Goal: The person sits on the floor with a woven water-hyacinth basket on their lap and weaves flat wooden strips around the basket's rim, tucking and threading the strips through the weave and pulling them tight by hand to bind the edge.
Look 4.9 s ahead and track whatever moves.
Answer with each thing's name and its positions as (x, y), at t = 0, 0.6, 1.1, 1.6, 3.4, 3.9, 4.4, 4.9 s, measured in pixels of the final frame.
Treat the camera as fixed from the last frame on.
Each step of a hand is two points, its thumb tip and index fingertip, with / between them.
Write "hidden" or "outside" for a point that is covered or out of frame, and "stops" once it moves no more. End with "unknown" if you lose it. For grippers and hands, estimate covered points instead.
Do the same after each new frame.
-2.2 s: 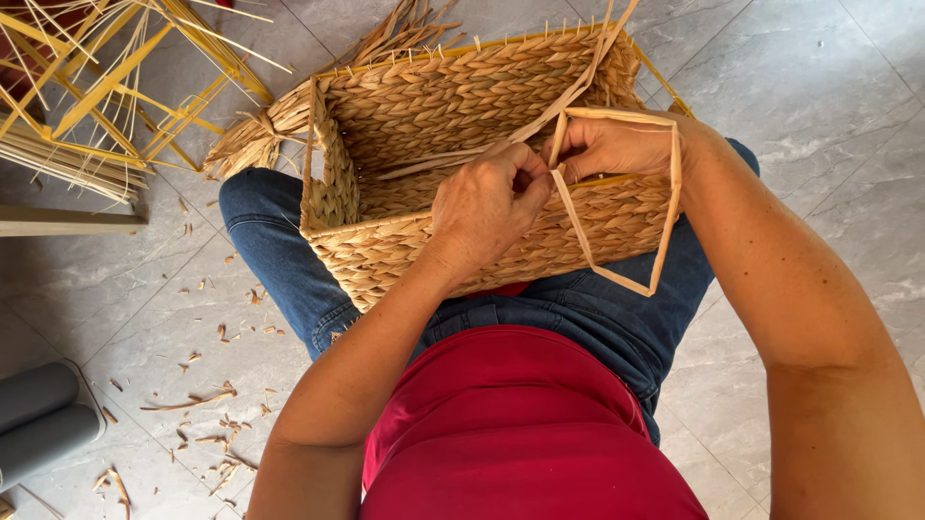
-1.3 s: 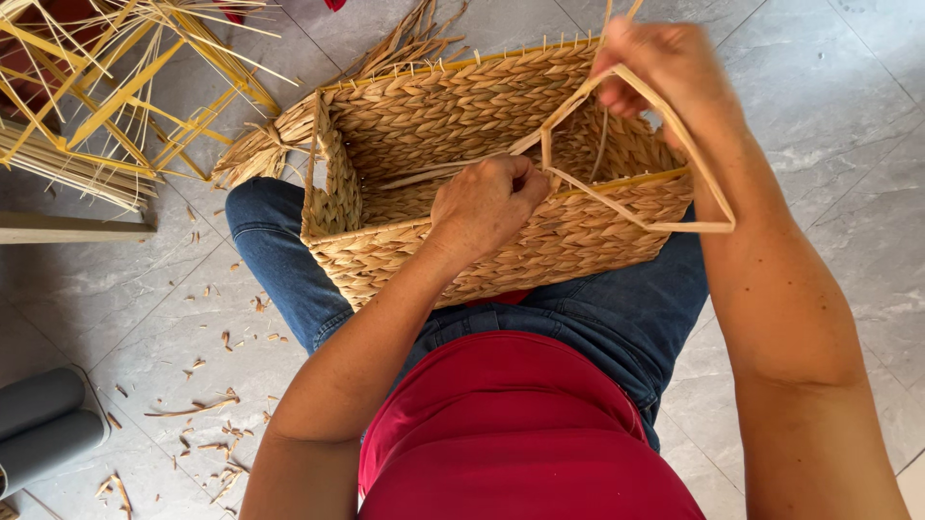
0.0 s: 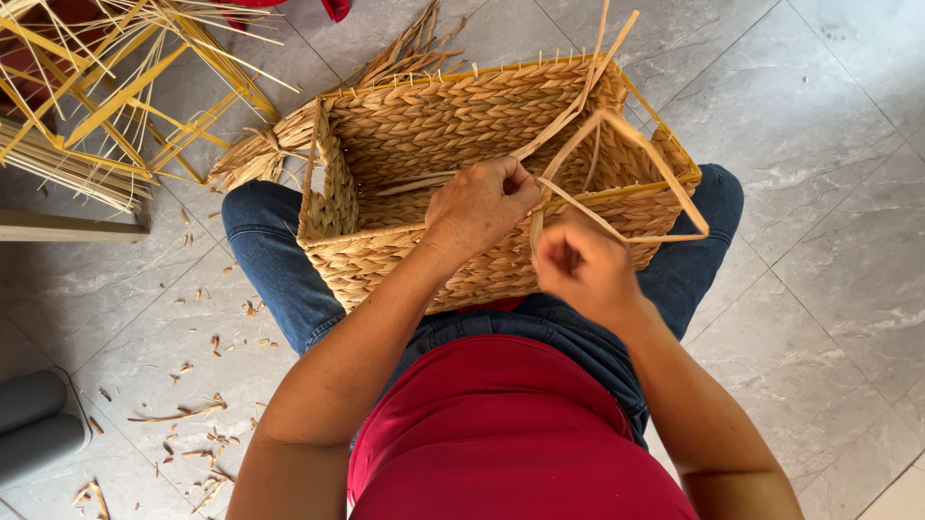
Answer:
long flat tan weaving strip: (658, 162) (597, 334) (668, 336) (736, 271) (611, 85) (660, 92) (571, 82) (643, 97)
woven water-hyacinth basket: (491, 185) (488, 183) (490, 184) (488, 185) (484, 202) stops
left hand: (543, 190)/(526, 198) (537, 192)/(528, 199) (543, 192)/(530, 201) (539, 209)/(546, 193) (541, 221)/(543, 223) (544, 219)/(533, 222) (533, 214)/(519, 219) (541, 225)/(528, 232)
right hand: (532, 252)/(542, 253) (545, 260)/(539, 243) (877, 504)/(784, 473) outside/(862, 377) unknown

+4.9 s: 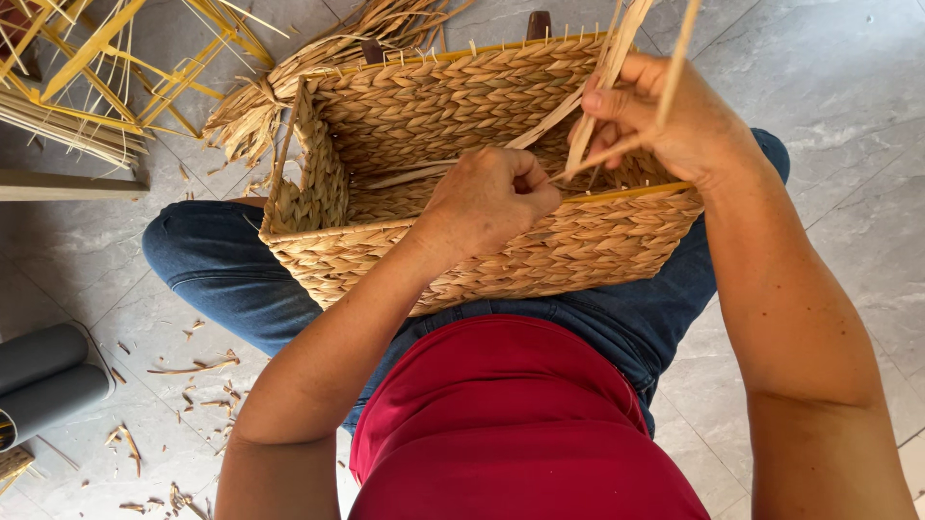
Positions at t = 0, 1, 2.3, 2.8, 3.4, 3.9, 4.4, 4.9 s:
long flat tan weaving strip: (682, 46) (700, 54) (645, 46) (556, 88) (640, 314) (671, 323) (708, 307) (709, 314)
left hand: (551, 198)/(537, 204) (549, 214)/(530, 185) (541, 187)/(528, 191) (545, 179)/(531, 186) (542, 183)/(523, 197) (543, 177)/(526, 187) (542, 211)/(547, 178) (541, 204)/(544, 179)
right hand: (587, 98)/(582, 99) (558, 159)/(551, 139) (558, 175)/(551, 175) (566, 207)/(572, 193) (673, 372)/(689, 359) (614, 290)/(612, 275) outside/(879, 434) outside

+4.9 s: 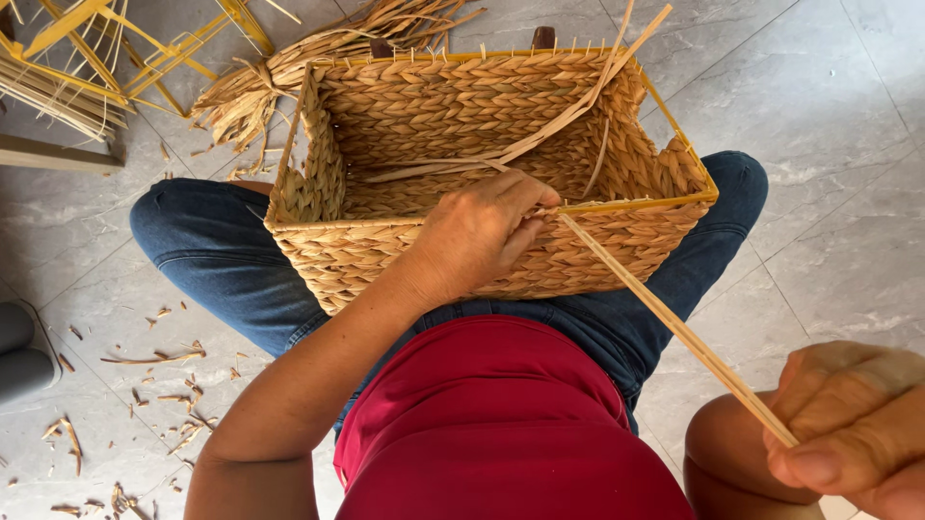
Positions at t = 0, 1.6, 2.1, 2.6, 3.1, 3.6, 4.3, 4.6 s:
long flat tan weaving strip: (694, 341) (629, 47) (656, 83) (640, 81) (644, 84) (584, 49) (575, 217) (576, 305)
left hand: (541, 226)/(547, 202) (560, 183)/(550, 184) (553, 213)/(548, 203) (560, 221)/(544, 203) (557, 225)/(540, 202) (549, 199)/(537, 195) (548, 193)/(533, 195) (551, 190)/(538, 197)

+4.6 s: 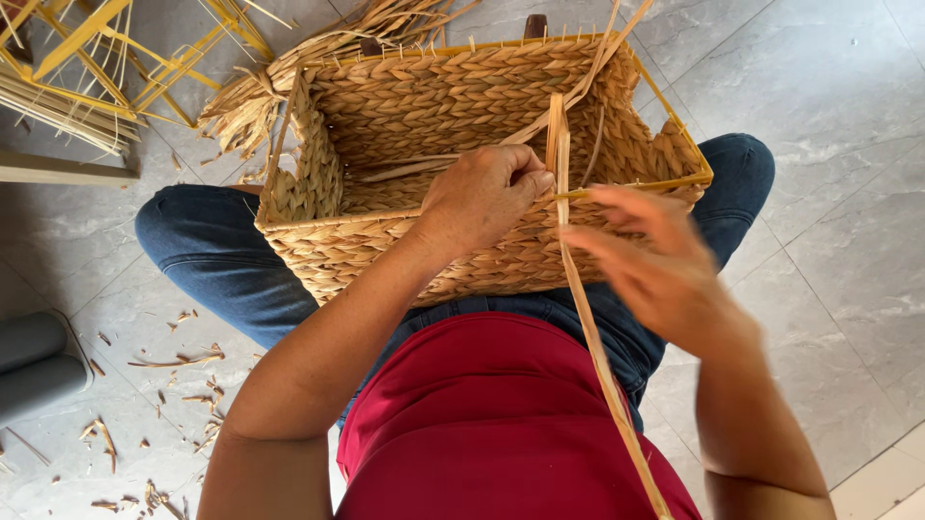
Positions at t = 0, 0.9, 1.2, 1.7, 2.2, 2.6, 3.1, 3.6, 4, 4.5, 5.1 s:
long flat tan weaving strip: (578, 296) (611, 339) (622, 352) outside outside (864, 308) (829, 291) (750, 230) (836, 266) (579, 8) (670, 105)
left hand: (547, 179)/(535, 188) (543, 191)/(548, 175) (544, 207)/(563, 179) (623, 254)/(641, 241) (573, 286)/(590, 279) (559, 288)/(561, 283) (646, 285)/(650, 282) (675, 364)/(660, 342) (572, 247)/(575, 177) (561, 186)/(550, 178) (561, 209)/(547, 193)
right hand: (601, 267)/(585, 245) (735, 515)/(677, 476) (801, 490)/(729, 462) outside/(922, 111) outside outside (795, 263)/(794, 268) (769, 138)/(794, 124) (840, 10)/(836, 0) unknown

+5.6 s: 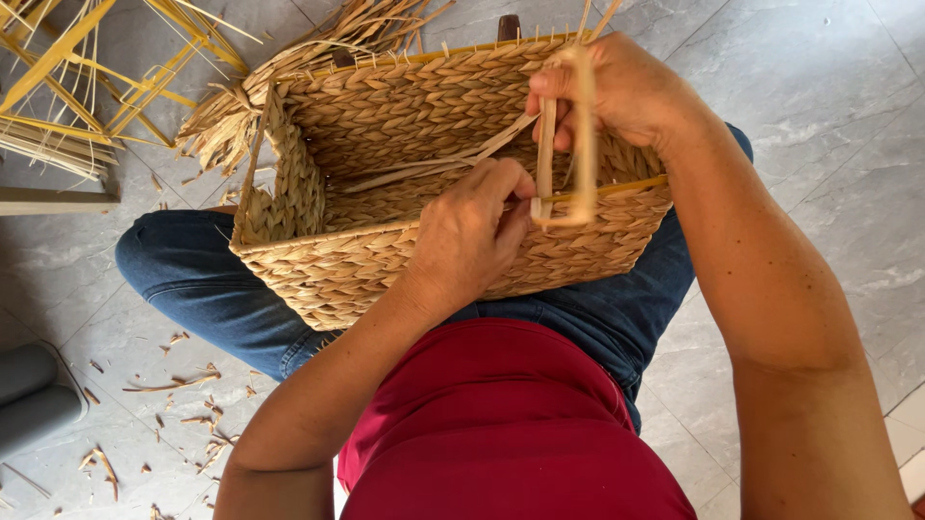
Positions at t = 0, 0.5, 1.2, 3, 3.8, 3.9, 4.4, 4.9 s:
long flat tan weaving strip: (584, 101) (572, 73) (534, 288) (607, 44) (593, 51) (589, 50) (604, 48) (584, 40)
left hand: (529, 206)/(520, 195) (532, 188)/(515, 185) (529, 191)/(519, 196) (544, 201)/(530, 198) (538, 211)/(521, 185) (539, 210)/(523, 183) (549, 198)/(533, 189) (544, 192)/(532, 185)
right hand: (536, 77)/(535, 103) (548, 221)/(548, 202) (542, 251)/(530, 233) outside outside outside/(550, 8) (539, 13)/(533, 36) (535, 10)/(531, 38)

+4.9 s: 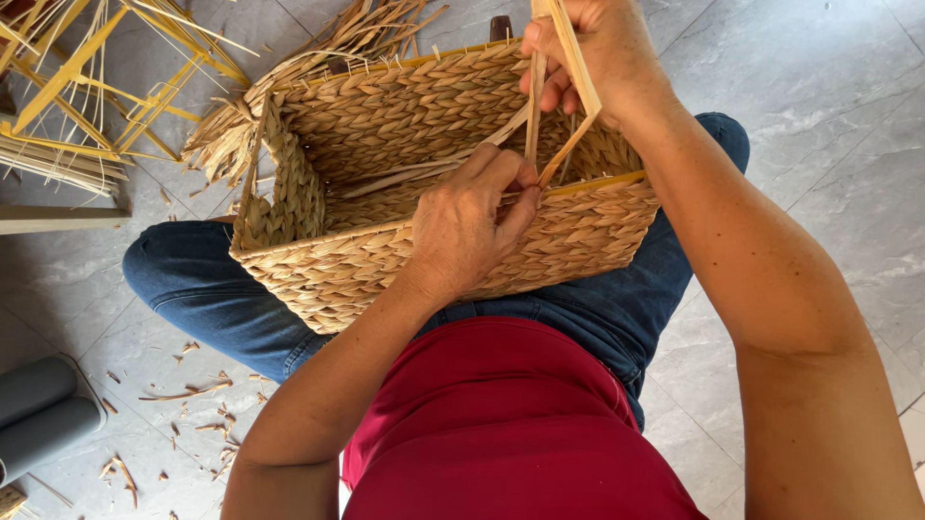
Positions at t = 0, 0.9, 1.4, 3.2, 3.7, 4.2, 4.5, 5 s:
long flat tan weaving strip: (568, 40) (516, 89) (625, 296) (579, 23) (612, 31) (602, 31) (576, 36) (552, 107)
left hand: (536, 191)/(523, 184) (525, 186)/(516, 182) (528, 187)/(516, 185) (542, 183)/(539, 183) (556, 200)/(540, 193) (557, 204)/(535, 192) (546, 203)/(534, 189) (541, 181)/(530, 185)
right hand: (519, 14)/(517, 42) (565, 222)/(573, 216) (594, 273)/(593, 236) unknown

